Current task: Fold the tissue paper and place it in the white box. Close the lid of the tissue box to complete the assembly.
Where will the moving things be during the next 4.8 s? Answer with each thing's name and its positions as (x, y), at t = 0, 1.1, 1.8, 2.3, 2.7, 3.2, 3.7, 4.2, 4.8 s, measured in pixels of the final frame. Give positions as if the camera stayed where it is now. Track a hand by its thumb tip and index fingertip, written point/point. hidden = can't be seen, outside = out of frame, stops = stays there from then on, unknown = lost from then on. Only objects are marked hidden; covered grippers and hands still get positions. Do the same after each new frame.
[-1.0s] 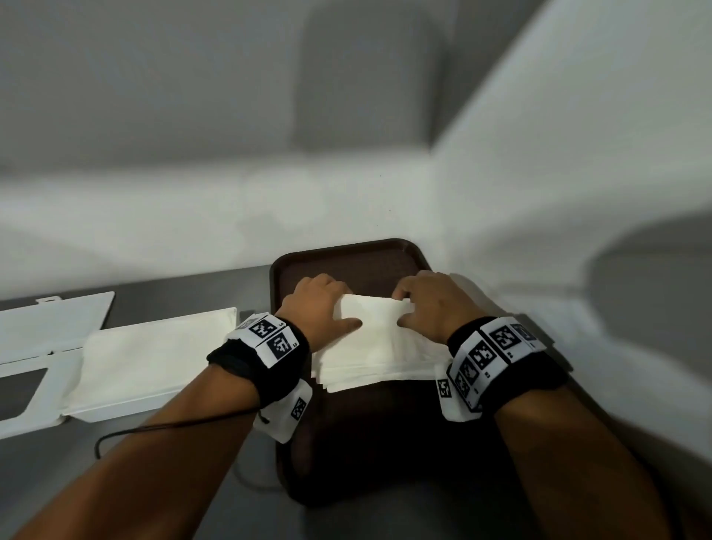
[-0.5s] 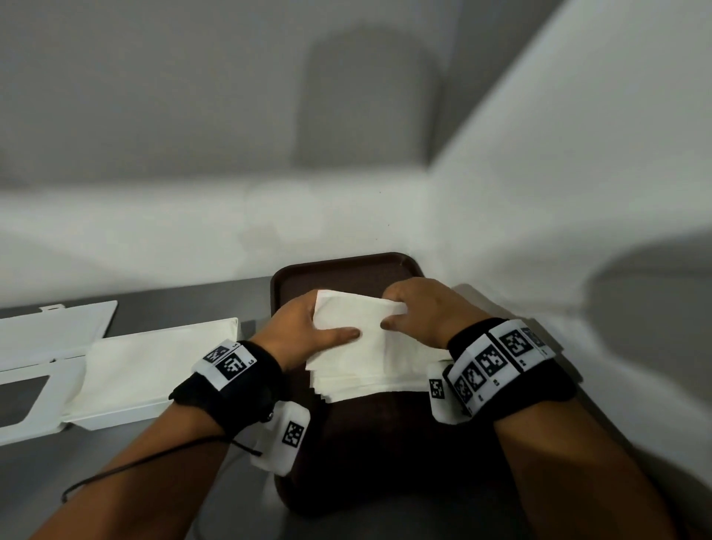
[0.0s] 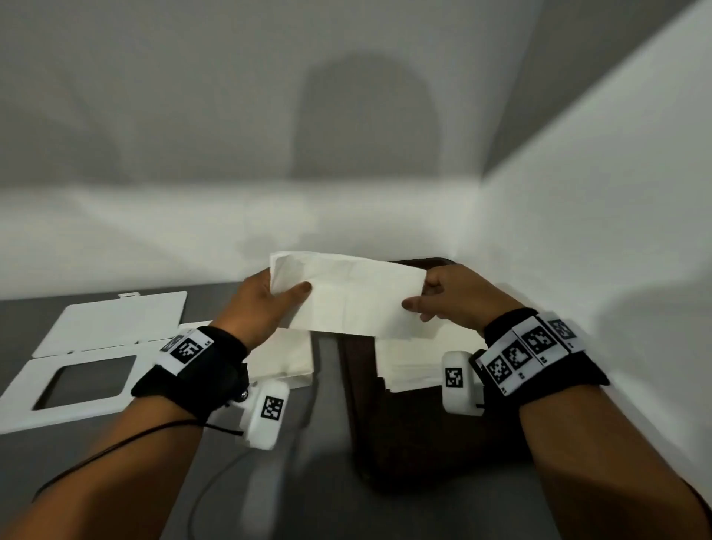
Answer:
folded white tissue sheet: (348, 294) (247, 347) stops
white hinged tissue box lid: (102, 347) (102, 347) (126, 348) (98, 346) (182, 296) (281, 301) (258, 313) (257, 316) (252, 317)
left hand: (308, 283)/(309, 282) (192, 347)/(180, 316) (29, 394)/(16, 386) outside (56, 336)/(62, 341) (190, 326)/(197, 330) (172, 340)/(181, 349) (174, 342)/(174, 358) (168, 346)/(164, 363)
right hand: (404, 303)/(415, 305) (284, 337)/(305, 325) (91, 416)/(86, 400) (72, 409)/(62, 405) (153, 355)/(179, 330) (315, 331)/(324, 329) (298, 333)/(308, 333) (307, 329)/(312, 340) (295, 335)/(314, 332)

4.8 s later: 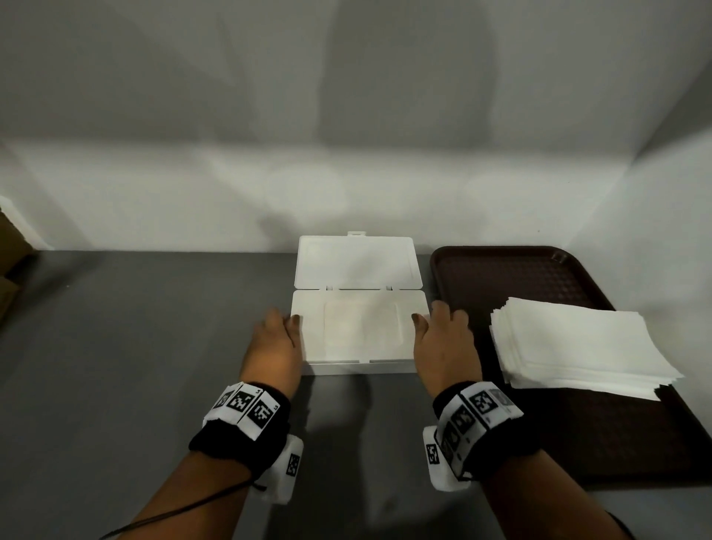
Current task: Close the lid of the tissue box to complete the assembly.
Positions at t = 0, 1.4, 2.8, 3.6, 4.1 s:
left hand: (292, 314)/(286, 330) (338, 348)/(327, 293) (337, 360)/(345, 331) (354, 298)/(344, 301) (354, 294)/(334, 306)
right hand: (417, 317)/(431, 315) (408, 357)/(408, 303) (363, 321)/(359, 309) (369, 304)/(385, 305) (368, 299)/(379, 300)

